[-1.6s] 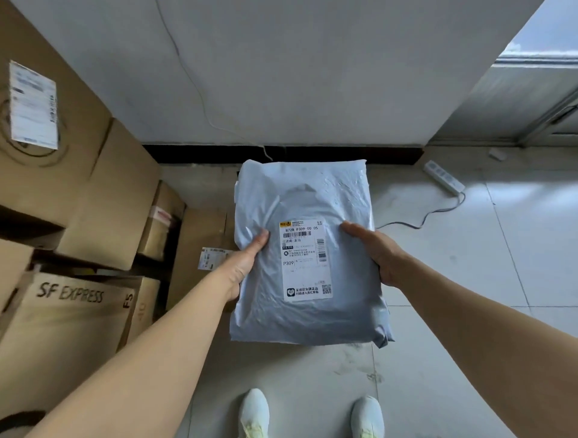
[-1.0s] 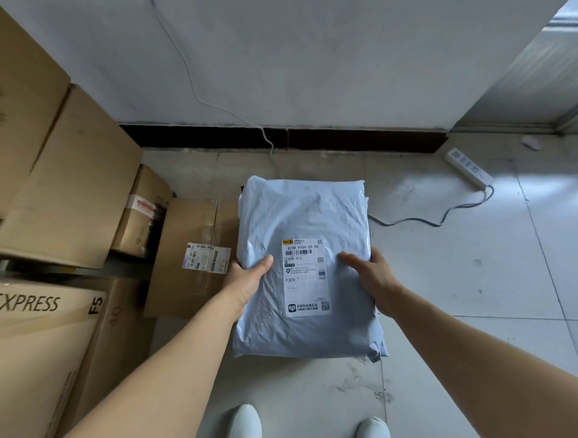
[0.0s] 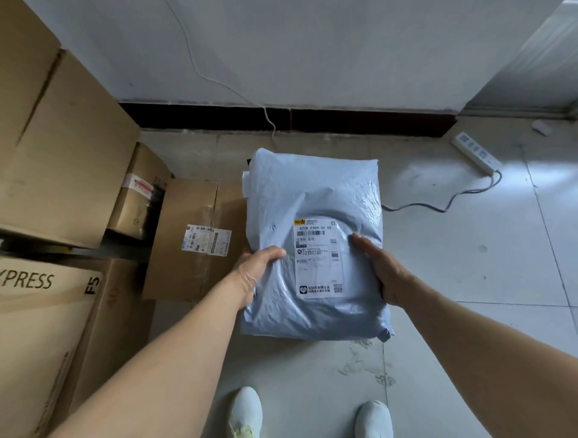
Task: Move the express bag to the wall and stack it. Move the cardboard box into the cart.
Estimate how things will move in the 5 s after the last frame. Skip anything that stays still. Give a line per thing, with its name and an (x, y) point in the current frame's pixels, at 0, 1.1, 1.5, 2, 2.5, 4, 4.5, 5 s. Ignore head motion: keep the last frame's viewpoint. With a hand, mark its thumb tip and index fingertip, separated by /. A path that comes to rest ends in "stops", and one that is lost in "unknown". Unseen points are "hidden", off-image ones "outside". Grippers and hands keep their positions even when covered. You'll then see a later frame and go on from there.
gray plastic express bag: (315, 247) (293, 233) stops
left hand: (294, 252)/(284, 255) (272, 214)/(214, 202) (163, 120)/(102, 96) unknown
right hand: (347, 236)/(338, 253) (333, 196)/(369, 188) (293, 31)/(348, 31) unknown

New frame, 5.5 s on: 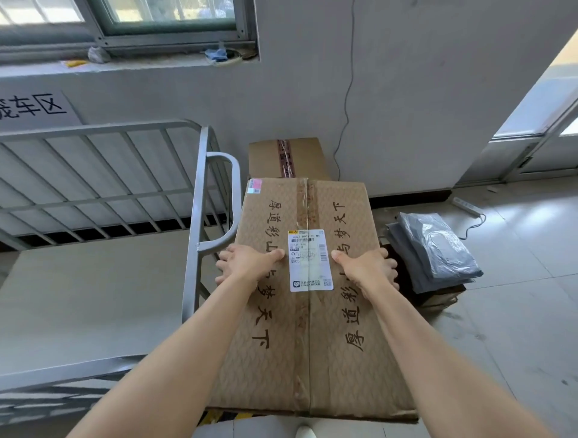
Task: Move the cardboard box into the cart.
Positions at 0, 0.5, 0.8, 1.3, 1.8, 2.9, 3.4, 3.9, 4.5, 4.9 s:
cardboard box with Chinese calligraphy: (310, 289) (324, 246) (208, 162) outside outside (71, 312) (75, 322) (91, 302) stops
left hand: (283, 249)/(225, 250) (273, 192)/(205, 183) outside/(17, 84) outside outside (12, 291)/outside (19, 302)/outside outside outside outside/(20, 204)
right hand: (333, 250)/(386, 255) (357, 205)/(464, 221) (156, 50)/(427, 54) outside outside (47, 285)/(87, 283) (61, 296)/(93, 287) (5, 243)/(43, 231) outside (51, 258)/(112, 235)

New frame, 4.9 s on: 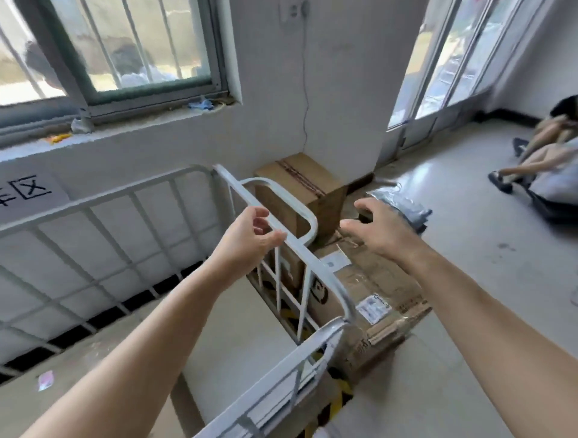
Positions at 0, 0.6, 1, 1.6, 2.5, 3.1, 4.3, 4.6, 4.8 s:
worn SF Express cardboard box: (368, 303) (368, 303) (368, 303) (368, 303) (361, 291) (364, 294) (473, 132) (430, 107) (341, 129)
left hand: (285, 227)/(270, 207) (390, 242)/(370, 227) (412, 241)/(387, 236) (376, 257)/(354, 257) (353, 286)/(333, 300) (355, 286)/(330, 304) (450, 101)/(391, 128) (396, 70)/(345, 90) (299, 98)/(244, 110)
right hand: (341, 218)/(353, 199) (428, 237)/(435, 224) (433, 233)/(434, 224) (406, 243)/(408, 237) (384, 273)/(396, 269) (384, 270)/(397, 271) (505, 90)/(516, 93) (456, 54)/(460, 59) (367, 64)/(366, 78)

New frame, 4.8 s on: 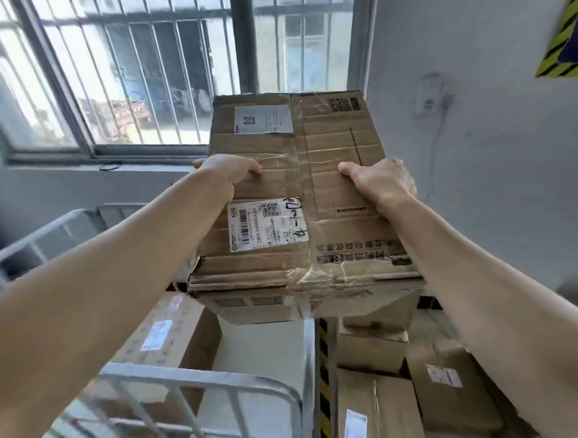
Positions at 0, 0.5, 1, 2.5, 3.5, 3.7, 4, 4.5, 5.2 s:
worn SF Express cardboard box: (300, 200) (227, 236) (242, 283) (243, 372) (241, 359) stops
left hand: (264, 169)/(239, 169) (195, 206)/(171, 209) (215, 258)/(182, 266) (221, 330)/(209, 329) (322, 283)/(323, 268) (376, 335)/(373, 313) (413, 363)/(405, 340) (408, 362)/(392, 347) outside/(363, 432)
right hand: (338, 157)/(374, 170) (247, 201)/(279, 214) (257, 257)/(286, 264) (252, 337)/(272, 338) (339, 288)/(366, 279) (399, 340)/(429, 332) (433, 371)/(463, 365) (444, 378)/(460, 376) outside

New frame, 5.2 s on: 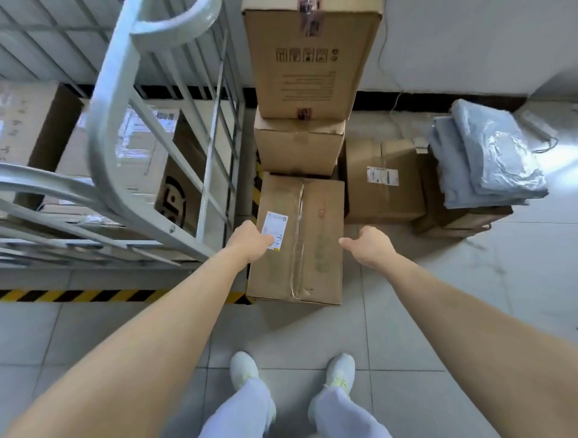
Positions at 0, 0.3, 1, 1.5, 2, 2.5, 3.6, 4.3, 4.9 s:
cardboard box with red 40 and green print: (298, 239) (298, 239) (301, 243) (324, 240) (459, 161) hidden hidden outside outside
left hand: (269, 236)/(255, 229) (277, 249)/(265, 245) (284, 234)/(255, 236) (298, 222)/(260, 223) (425, 58)/(299, 59) unknown
right hand: (342, 237)/(358, 237) (328, 250)/(340, 251) (318, 233)/(342, 242) (358, 221)/(391, 236) outside unknown

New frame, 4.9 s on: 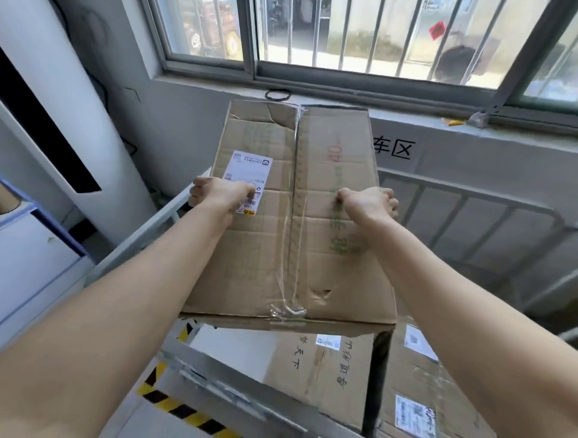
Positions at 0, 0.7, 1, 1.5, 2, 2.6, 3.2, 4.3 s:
cardboard box with red 40 and green print: (294, 215) (242, 258) (242, 291) (245, 320) (250, 329) (250, 329) (250, 329) hidden
left hand: (251, 193)/(209, 187) (212, 237)/(191, 229) (216, 270)/(201, 262) (226, 302)/(211, 296) (245, 286)/(239, 276) (318, 239)/(317, 220) (471, 304)/(473, 267) outside
right hand: (342, 190)/(381, 199) (261, 250)/(287, 261) (257, 273)/(277, 289) (262, 307)/(281, 322) (272, 292)/(285, 297) (346, 250)/(362, 246) (522, 320)/(551, 306) unknown

